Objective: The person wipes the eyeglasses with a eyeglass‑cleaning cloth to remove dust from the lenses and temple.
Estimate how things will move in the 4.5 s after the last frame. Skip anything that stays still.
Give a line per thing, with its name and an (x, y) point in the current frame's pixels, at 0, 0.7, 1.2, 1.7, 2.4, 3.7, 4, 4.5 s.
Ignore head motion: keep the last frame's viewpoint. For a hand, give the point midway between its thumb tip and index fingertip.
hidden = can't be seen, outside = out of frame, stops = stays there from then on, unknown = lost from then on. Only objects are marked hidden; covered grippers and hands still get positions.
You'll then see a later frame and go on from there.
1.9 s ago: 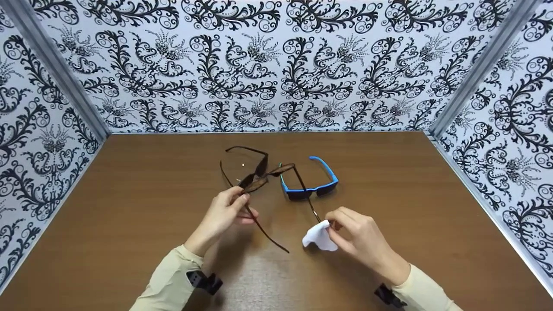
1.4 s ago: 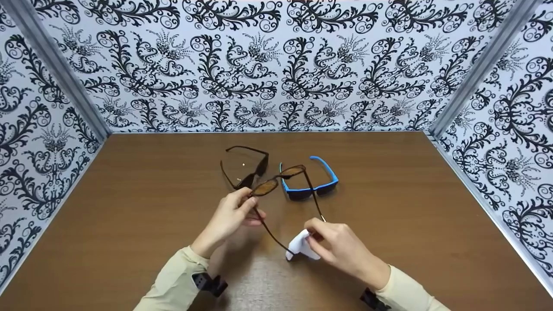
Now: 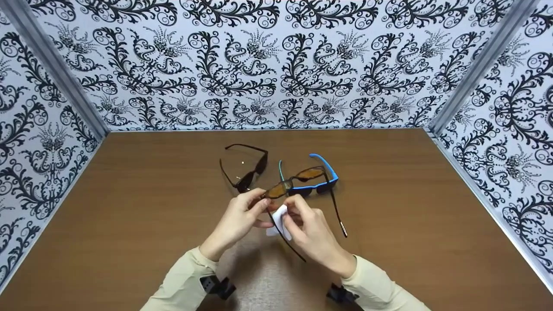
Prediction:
amber-lensed glasses: (293, 182) (297, 183) (290, 175) (279, 167) (262, 157) (280, 168) (282, 169) (287, 176)
white cleaning cloth: (280, 221) (277, 211) (281, 219) (289, 238) (290, 245) (271, 216) (273, 215) (272, 224)
left hand: (275, 204) (278, 204) (271, 198) (259, 192) (245, 187) (270, 200) stops
right hand: (284, 215) (284, 206) (287, 219) (296, 234) (298, 240) (279, 213) (279, 209) (279, 214)

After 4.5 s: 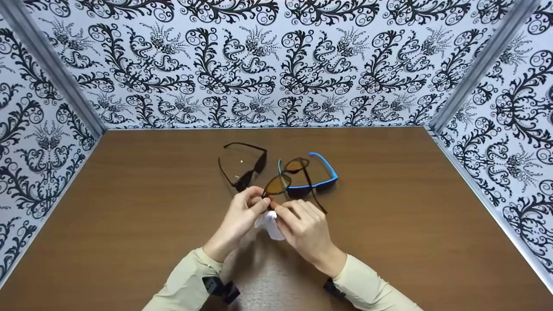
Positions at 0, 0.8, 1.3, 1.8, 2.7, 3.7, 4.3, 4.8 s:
amber-lensed glasses: (286, 175) (266, 157) (236, 154) (202, 152) (151, 158) (185, 185) (188, 188) (187, 190)
white cleaning cloth: (270, 225) (287, 233) (304, 232) (311, 235) (319, 238) (325, 215) (327, 195) (338, 197)
left hand: (272, 202) (248, 190) (220, 186) (187, 181) (124, 177) (154, 198) (160, 203) (171, 203)
right hand: (278, 214) (293, 223) (308, 221) (316, 226) (326, 229) (330, 198) (338, 183) (349, 185)

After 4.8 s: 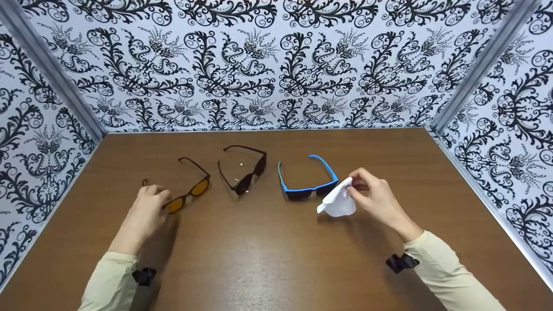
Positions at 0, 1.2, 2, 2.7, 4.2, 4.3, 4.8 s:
dark-framed black sunglasses: (251, 173) (254, 174) (266, 164) (295, 171) (299, 172) (298, 172) (301, 178)
white cleaning cloth: (338, 200) (337, 214) (332, 215) (328, 200) (294, 199) (293, 201) (301, 191)
left hand: (170, 207) (235, 192) (244, 187) (274, 198) (285, 205) (285, 204) (287, 209)
right hand: (349, 188) (345, 198) (339, 200) (325, 185) (294, 199) (293, 201) (299, 191)

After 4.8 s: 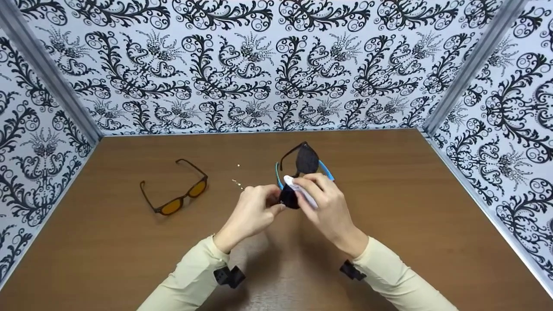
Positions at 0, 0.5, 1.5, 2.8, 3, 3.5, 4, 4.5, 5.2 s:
dark-framed black sunglasses: (298, 176) (293, 174) (294, 183) (294, 189) (292, 185) (294, 189) (290, 186) (291, 183) (296, 191)
white cleaning cloth: (298, 189) (297, 194) (291, 194) (314, 172) (299, 181) (315, 167) (310, 174) (298, 189) (317, 175)
left hand: (285, 207) (281, 207) (277, 211) (273, 217) (270, 215) (272, 217) (271, 214) (270, 212) (274, 218)
right hand: (297, 190) (300, 196) (291, 196) (315, 171) (305, 182) (317, 168) (316, 176) (305, 190) (315, 175)

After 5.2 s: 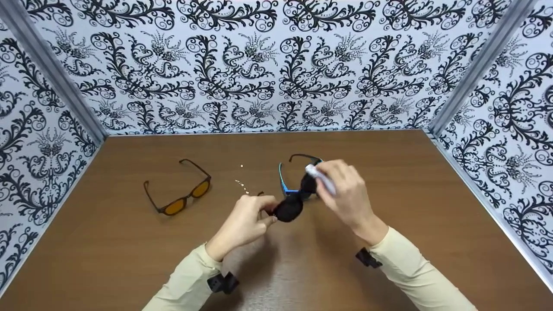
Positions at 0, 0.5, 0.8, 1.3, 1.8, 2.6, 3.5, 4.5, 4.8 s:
dark-framed black sunglasses: (299, 193) (293, 184) (281, 167) (267, 161) (264, 167) (261, 178) (295, 192) stops
white cleaning cloth: (321, 177) (324, 192) (327, 196) (324, 202) (311, 213) (291, 219) (288, 202) (277, 210) (276, 200)
left hand: (277, 220) (274, 214) (268, 202) (250, 188) (245, 192) (249, 205) (279, 220) (278, 224) (279, 226)
right hand: (319, 176) (322, 190) (326, 194) (322, 200) (314, 213) (293, 214) (286, 198) (284, 209) (283, 202)

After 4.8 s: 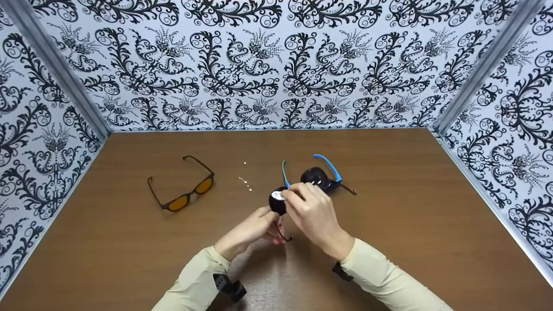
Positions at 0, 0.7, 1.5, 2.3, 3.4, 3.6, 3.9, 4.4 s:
white cleaning cloth: (279, 197) (284, 196) (287, 198) (288, 197) (310, 184) (304, 194) (312, 204) (308, 193)
left hand: (283, 224) (281, 222) (279, 223) (272, 211) (275, 217) stops
right hand: (286, 199) (291, 197) (293, 201) (292, 198) (308, 175) (299, 182) (307, 190) (303, 183)

